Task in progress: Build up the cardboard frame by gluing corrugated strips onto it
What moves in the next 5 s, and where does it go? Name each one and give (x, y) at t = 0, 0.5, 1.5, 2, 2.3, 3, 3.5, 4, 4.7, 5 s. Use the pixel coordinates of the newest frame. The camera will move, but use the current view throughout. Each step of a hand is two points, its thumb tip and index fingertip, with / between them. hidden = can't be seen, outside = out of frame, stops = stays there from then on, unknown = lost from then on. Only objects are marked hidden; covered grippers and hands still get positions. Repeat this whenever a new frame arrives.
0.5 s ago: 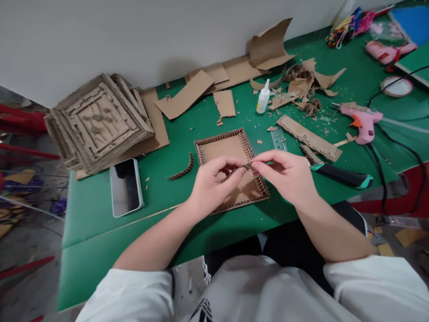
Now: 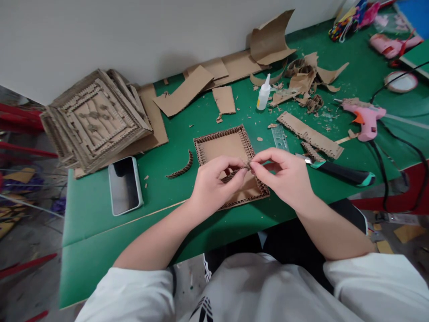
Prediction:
left hand: (243, 170)/(245, 171) (243, 169)/(245, 170) (244, 169)/(245, 170) (243, 168)/(244, 169) (243, 168)/(245, 169) (245, 169)/(246, 169) (240, 159)/(242, 152) (243, 167)/(243, 154) (244, 165)/(245, 158) (243, 165)/(245, 160)
right hand: (252, 164)/(250, 168) (249, 166)/(247, 167) (252, 164)/(248, 167) (250, 164)/(247, 168) (251, 164)/(249, 165) (247, 164)/(245, 161) (248, 155)/(247, 150) (247, 158)/(246, 156) (247, 160)/(245, 160) (245, 160)/(244, 160)

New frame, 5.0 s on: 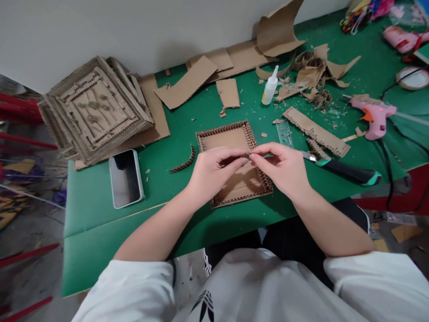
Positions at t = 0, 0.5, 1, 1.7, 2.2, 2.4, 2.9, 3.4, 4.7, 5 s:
short corrugated cardboard strip: (245, 157) (247, 158) (246, 158) (245, 156) (243, 152) (243, 155) (243, 156) (242, 155) (219, 136) (219, 135)
left hand: (249, 160)/(250, 156) (250, 162)/(252, 148) (249, 162)/(256, 150) (248, 157)/(249, 144) (235, 155)/(239, 147) (240, 158)/(242, 155) (245, 158)/(244, 158) (244, 158)/(243, 159) (195, 134)/(200, 133) (223, 158)/(219, 152)
right hand: (250, 156)/(249, 156) (249, 155)/(248, 156) (248, 156)/(246, 156) (247, 155)/(248, 156) (254, 145)/(255, 138) (247, 152)/(248, 143) (245, 155)/(245, 151) (242, 157)/(242, 154) (235, 135)/(232, 131) (238, 130)/(233, 126)

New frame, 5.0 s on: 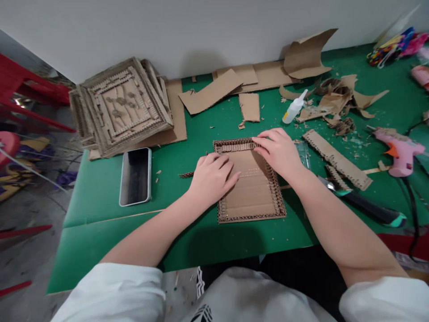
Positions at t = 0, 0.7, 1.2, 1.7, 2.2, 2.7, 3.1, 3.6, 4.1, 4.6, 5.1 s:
left hand: (238, 172)/(234, 165) (249, 181)/(240, 156) (247, 181)/(236, 158) (205, 147)/(211, 146) (209, 149)/(215, 148) (222, 156)/(223, 151) (226, 159)/(224, 151) (224, 159)/(223, 150) (225, 160)/(223, 150) (226, 161)/(224, 150) (241, 171)/(234, 152)
right hand: (256, 146)/(251, 140) (259, 154)/(250, 151) (254, 155)/(249, 150) (230, 153)/(225, 152) (229, 155)/(220, 150) (256, 140)/(243, 137) (262, 147)/(253, 145) (263, 148)/(254, 145) (260, 149)/(251, 143) (250, 155)/(243, 149) (250, 155)/(243, 149)

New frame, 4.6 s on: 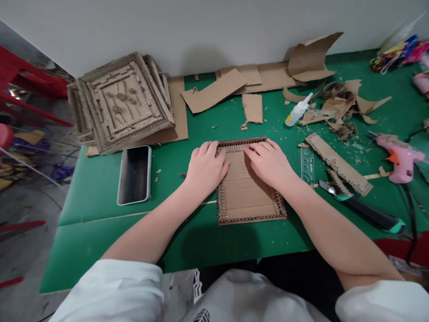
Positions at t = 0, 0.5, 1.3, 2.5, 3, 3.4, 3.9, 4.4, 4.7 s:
short corrugated cardboard strip: (184, 175) (184, 175) hidden (237, 181) (253, 174) (251, 202) (251, 211) stops
left hand: (228, 162)/(226, 150) (243, 172)/(236, 153) (211, 146)/(214, 139) (227, 182)/(228, 186) (236, 173)/(234, 174) (238, 199)/(238, 197) (240, 212)/(234, 209) (239, 212)/(231, 212) (240, 209)/(234, 213)
right hand: (252, 156)/(245, 150) (253, 157)/(245, 151) (254, 157)/(244, 149) (249, 178)/(243, 175) (271, 171)/(267, 173) (266, 196)/(264, 197) (268, 205)/(268, 208) stops

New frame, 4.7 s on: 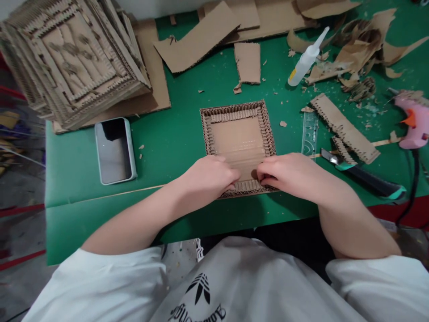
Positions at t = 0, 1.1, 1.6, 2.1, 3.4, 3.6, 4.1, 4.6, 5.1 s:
left hand: (234, 184)/(227, 187) (219, 172)/(232, 183) (246, 207)/(251, 192) (246, 200)/(255, 188) (211, 161)/(206, 137) (216, 162)/(213, 138) (195, 111)/(195, 113) (216, 122)/(211, 121) (216, 119)/(212, 122)
right hand: (266, 177)/(265, 183) (277, 165)/(273, 168) (264, 195)/(260, 180) (261, 193)/(259, 180) (271, 170)/(270, 151) (273, 164)/(272, 146) (307, 117)/(302, 105) (293, 127)/(288, 120) (293, 126)/(286, 122)

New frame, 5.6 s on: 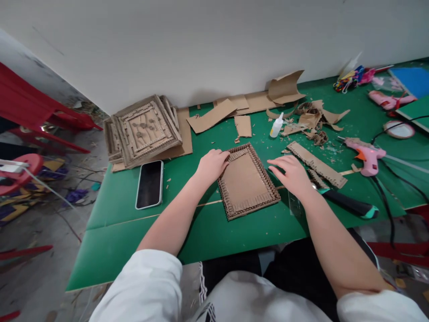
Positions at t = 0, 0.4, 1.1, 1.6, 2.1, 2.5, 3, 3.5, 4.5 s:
short corrugated cardboard strip: (236, 155) (237, 162) (218, 145) (199, 146) (198, 156) (197, 163) stops
short corrugated cardboard strip: (251, 204) (251, 204) (246, 204) (247, 203) (256, 175) (344, 138) (287, 162) (282, 172) (283, 212)
left hand: (228, 163)/(228, 159) (229, 164)/(229, 161) (211, 152)/(214, 144) (192, 156)/(195, 146) (211, 159)/(204, 149) (227, 165)/(216, 146) (211, 155)/(202, 141) (260, 172)/(257, 168) (284, 208)/(279, 199)
right hand: (270, 166)/(266, 163) (270, 167)/(265, 163) (250, 202)/(250, 200) (252, 202)/(253, 203) (266, 178)/(266, 180) (345, 146)/(337, 148) (290, 164)/(289, 171) (285, 173)/(283, 173) (344, 204)/(336, 193)

